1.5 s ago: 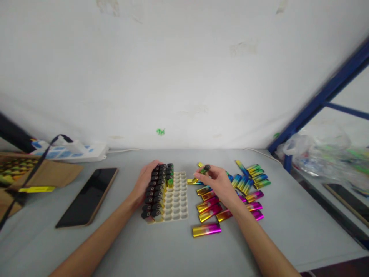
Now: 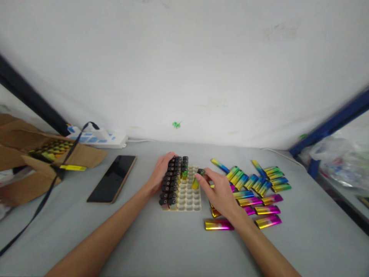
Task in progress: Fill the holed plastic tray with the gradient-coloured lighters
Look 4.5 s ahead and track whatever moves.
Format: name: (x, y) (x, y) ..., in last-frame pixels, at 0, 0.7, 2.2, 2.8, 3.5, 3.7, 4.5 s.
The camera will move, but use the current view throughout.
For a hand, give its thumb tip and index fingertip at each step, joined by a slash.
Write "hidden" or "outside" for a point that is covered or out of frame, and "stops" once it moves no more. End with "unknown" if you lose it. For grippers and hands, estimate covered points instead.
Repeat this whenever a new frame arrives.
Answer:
green-gold gradient lighter: (198, 178) (183, 176) (184, 174) (184, 174) (184, 174) (184, 174) hidden
green-gold gradient lighter: (232, 174) (232, 174) (229, 166) (221, 165) (213, 172) (201, 178) (183, 181)
right hand: (196, 176)/(202, 186) (183, 180)/(187, 178) (225, 164)/(225, 155) (213, 163)/(213, 170) (206, 169)/(207, 175) (197, 178)/(199, 182) (181, 186)/(186, 185)

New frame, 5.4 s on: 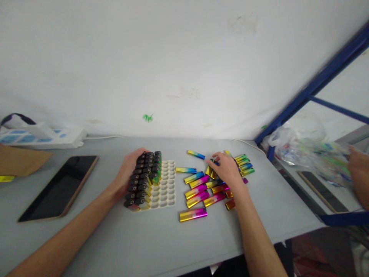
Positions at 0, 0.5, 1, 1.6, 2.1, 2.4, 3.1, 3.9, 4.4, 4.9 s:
green-gold gradient lighter: (214, 164) (206, 154) (203, 157) (185, 166) (159, 185) (155, 183) stops
right hand: (209, 160)/(213, 157) (202, 156)/(201, 154) (197, 152)/(201, 168) (179, 164)/(183, 173) (162, 182)/(171, 192) (155, 188)/(161, 187) (198, 157)/(198, 159) (220, 151)/(222, 148) (249, 156)/(246, 155) (250, 164)/(247, 162)

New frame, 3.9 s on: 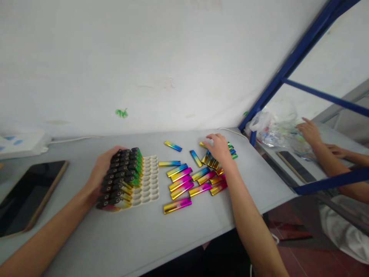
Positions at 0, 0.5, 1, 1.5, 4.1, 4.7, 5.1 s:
green-gold gradient lighter: hidden hidden (224, 148) (224, 146) (158, 169) (135, 188) (132, 186)
right hand: (204, 142)/(206, 138) (230, 144)/(228, 143) (232, 151)/(230, 149) (222, 141)/(230, 143) (152, 166)/(160, 173) (135, 194)/(139, 191) (134, 196)/(148, 192)

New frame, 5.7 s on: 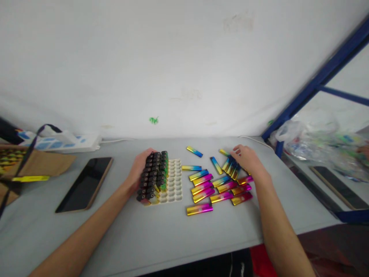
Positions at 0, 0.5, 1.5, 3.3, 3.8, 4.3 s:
green-gold gradient lighter: hidden hidden (247, 167) (197, 164) (173, 188) (163, 190)
right hand: (231, 153)/(233, 151) (248, 150)/(247, 151) (246, 162)/(248, 157) (189, 162)/(194, 171) (168, 187)/(183, 193) (159, 198)/(169, 194)

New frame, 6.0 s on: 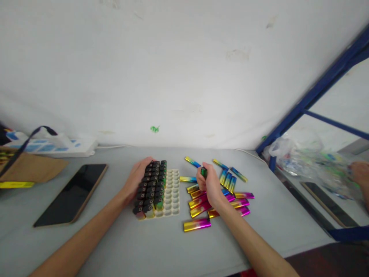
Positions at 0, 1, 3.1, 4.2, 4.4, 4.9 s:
green-gold gradient lighter: (204, 172) (170, 214) (161, 207) stops
blue-gold gradient lighter: (213, 178) (213, 178) (212, 175) (209, 173) (201, 169) (176, 164)
right hand: (202, 161)/(204, 179) (165, 208)/(178, 211) (205, 167)/(206, 168) (199, 170)/(203, 179) (195, 169)/(191, 171) (173, 162)/(178, 167)

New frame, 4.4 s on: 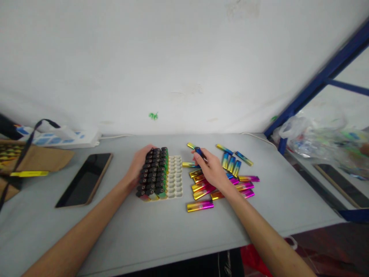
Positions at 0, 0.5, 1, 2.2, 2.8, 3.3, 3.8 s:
blue-gold gradient lighter: (200, 154) (174, 151) (171, 153) (169, 155) stops
right hand: (195, 155)/(191, 157) (173, 149)/(178, 154) (169, 156)/(173, 156) (181, 173)/(181, 180) (182, 172)/(183, 180) (176, 177)/(177, 184) (171, 173)/(177, 181)

